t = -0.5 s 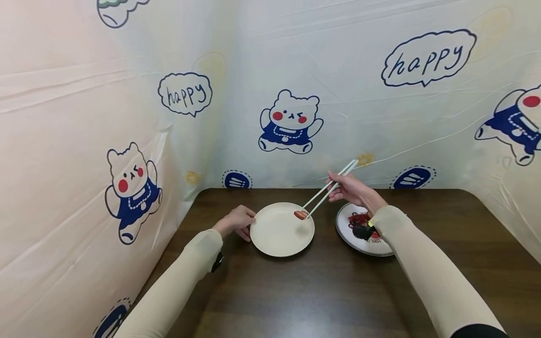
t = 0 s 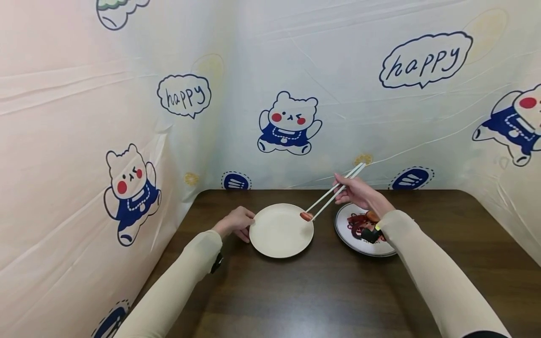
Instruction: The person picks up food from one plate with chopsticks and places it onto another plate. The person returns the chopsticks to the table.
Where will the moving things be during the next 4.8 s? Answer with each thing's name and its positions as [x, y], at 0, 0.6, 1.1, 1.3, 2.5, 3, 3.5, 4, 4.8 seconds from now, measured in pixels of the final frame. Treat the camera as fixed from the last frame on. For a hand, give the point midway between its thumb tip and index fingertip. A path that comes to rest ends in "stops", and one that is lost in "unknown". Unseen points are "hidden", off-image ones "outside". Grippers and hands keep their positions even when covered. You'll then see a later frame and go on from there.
pair of pale green chopsticks: [336, 191] [346, 194] [358, 196] [363, 197] [390, 204] [395, 210] [401, 213] [404, 215] [405, 215]
reddish-brown striped piece of meat: [306, 216] [317, 219] [328, 220] [332, 222] [355, 227] [361, 233] [366, 237] [369, 240] [369, 242]
right hand: [327, 180] [339, 183] [351, 187] [355, 189] [380, 196] [387, 200] [393, 204] stops

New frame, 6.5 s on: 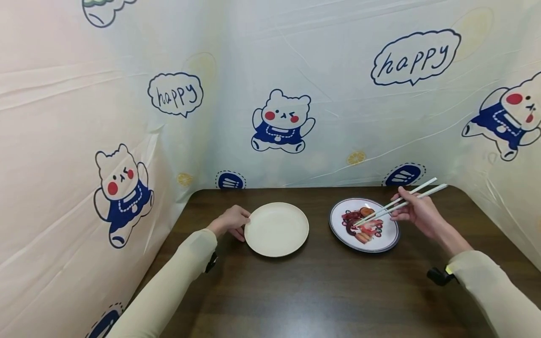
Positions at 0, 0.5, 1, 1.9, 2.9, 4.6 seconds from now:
pair of pale green chopsticks: [399, 203] [389, 204] [381, 205] [355, 208] [326, 234] [320, 250]
right hand: [389, 195] [377, 196] [368, 199] [334, 206] [307, 238] [313, 254]

